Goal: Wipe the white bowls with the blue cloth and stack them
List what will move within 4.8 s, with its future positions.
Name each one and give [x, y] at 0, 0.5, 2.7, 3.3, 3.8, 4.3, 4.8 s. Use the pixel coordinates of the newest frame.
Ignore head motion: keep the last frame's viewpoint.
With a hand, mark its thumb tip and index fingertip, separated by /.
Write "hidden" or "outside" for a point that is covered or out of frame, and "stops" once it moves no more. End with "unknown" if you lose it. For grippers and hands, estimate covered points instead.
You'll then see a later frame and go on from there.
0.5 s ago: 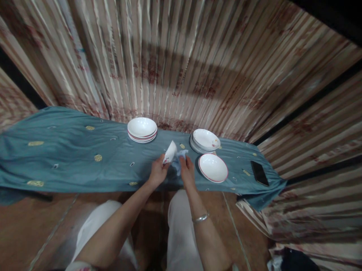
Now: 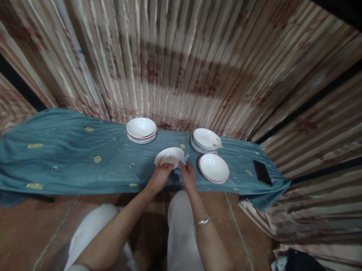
white floral bowl: [170, 157] [174, 161] [175, 161] [191, 159] [218, 163] stops
light blue cloth: [182, 168] [185, 173] [185, 178] [204, 173] [231, 177] [228, 179] [226, 180]
left hand: [168, 172]/[176, 169] [174, 175]/[160, 153] [175, 175]/[164, 154] [192, 175]/[178, 150] [222, 178]/[209, 153] [219, 180]/[206, 156] [216, 179]/[206, 155]

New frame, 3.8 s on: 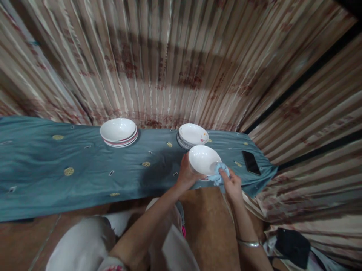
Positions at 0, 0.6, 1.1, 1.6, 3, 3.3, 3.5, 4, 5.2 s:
white floral bowl: [118, 129] [118, 129] [118, 129] [118, 129] [118, 129] [119, 131] [117, 131] [127, 142] [134, 159]
light blue cloth: [218, 173] [216, 175] [214, 177] [215, 177] [138, 147] [136, 144] [134, 144] [143, 162] [137, 160]
left hand: [208, 177]/[195, 151] [206, 178]/[193, 154] [203, 177]/[193, 153] [202, 179]/[189, 152] [115, 140]/[98, 139] unknown
right hand: [219, 168]/[218, 166] [217, 170]/[215, 167] [215, 171]/[214, 168] [216, 172]/[218, 167] [135, 138]/[140, 129] [131, 135]/[134, 130] [130, 134]/[133, 130] [145, 150]/[147, 144] [142, 163]/[135, 161]

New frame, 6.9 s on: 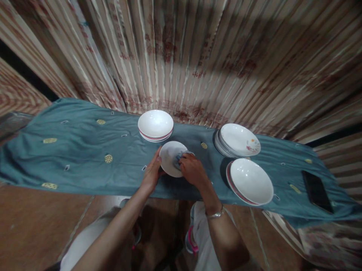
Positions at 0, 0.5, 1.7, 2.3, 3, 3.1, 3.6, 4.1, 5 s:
light blue cloth: [181, 158] [173, 166] [176, 144] [178, 155] [165, 160] [166, 158] [174, 152] [180, 162] [162, 166]
right hand: [182, 162]/[179, 165] [176, 168]/[167, 170] [176, 154]/[173, 143] [180, 163]/[175, 160] [169, 166]/[161, 162] [168, 164]/[161, 159] [177, 161]/[171, 155] [183, 164]/[178, 167] [169, 170]/[160, 168]

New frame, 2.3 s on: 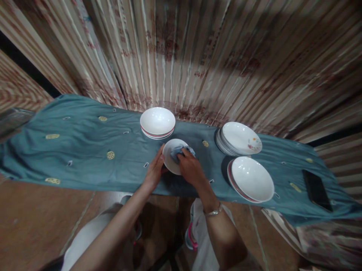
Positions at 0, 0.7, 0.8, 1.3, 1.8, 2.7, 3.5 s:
light blue cloth: [180, 152] [167, 157] [168, 155] [176, 149] [181, 159] [164, 163] [181, 143]
right hand: [182, 160]/[176, 158] [171, 163]/[163, 159] [170, 161]/[162, 156] [179, 158]/[173, 152] [185, 162]/[180, 164] [171, 166]/[162, 165] [181, 151]/[178, 140]

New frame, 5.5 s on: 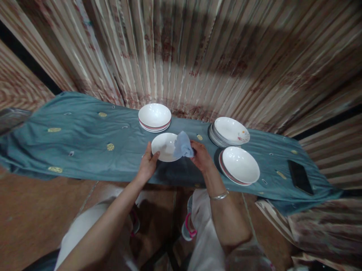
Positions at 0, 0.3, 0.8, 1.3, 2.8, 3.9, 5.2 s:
white floral bowl: [166, 147] [167, 147] [166, 146] [177, 149] [168, 149] [167, 151] [173, 150]
light blue cloth: [183, 145] [189, 142] [193, 140] [184, 140] [180, 147] [163, 155] [180, 137]
left hand: [159, 151]/[152, 140] [170, 162]/[170, 152] [174, 156]/[175, 156] [172, 148]/[172, 149] [156, 145]/[164, 141] [153, 149]/[162, 142] [159, 147]/[166, 142]
right hand: [187, 144]/[188, 146] [194, 140]/[194, 143] [199, 139]/[199, 142] [190, 143]/[185, 137] [184, 143]/[179, 140] [164, 170]/[159, 156] [183, 137]/[177, 132]

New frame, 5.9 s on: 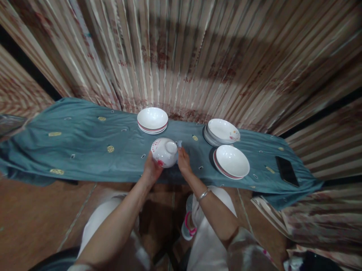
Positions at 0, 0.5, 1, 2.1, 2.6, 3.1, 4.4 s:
white floral bowl: [165, 153] [163, 152] [165, 153] [172, 159] stops
light blue cloth: [179, 147] [176, 155] [162, 157] [172, 145] [178, 149] [177, 153] [175, 156]
left hand: [151, 151]/[158, 145] [151, 152]/[159, 144] [153, 152]/[161, 146] [153, 149]/[169, 147] [160, 151]/[166, 147] stops
right hand: [179, 147]/[176, 145] [170, 164]/[178, 153] [164, 170]/[159, 157] [173, 141]/[172, 148] [181, 149]/[178, 150] [178, 160]/[175, 153] [178, 162]/[175, 154]

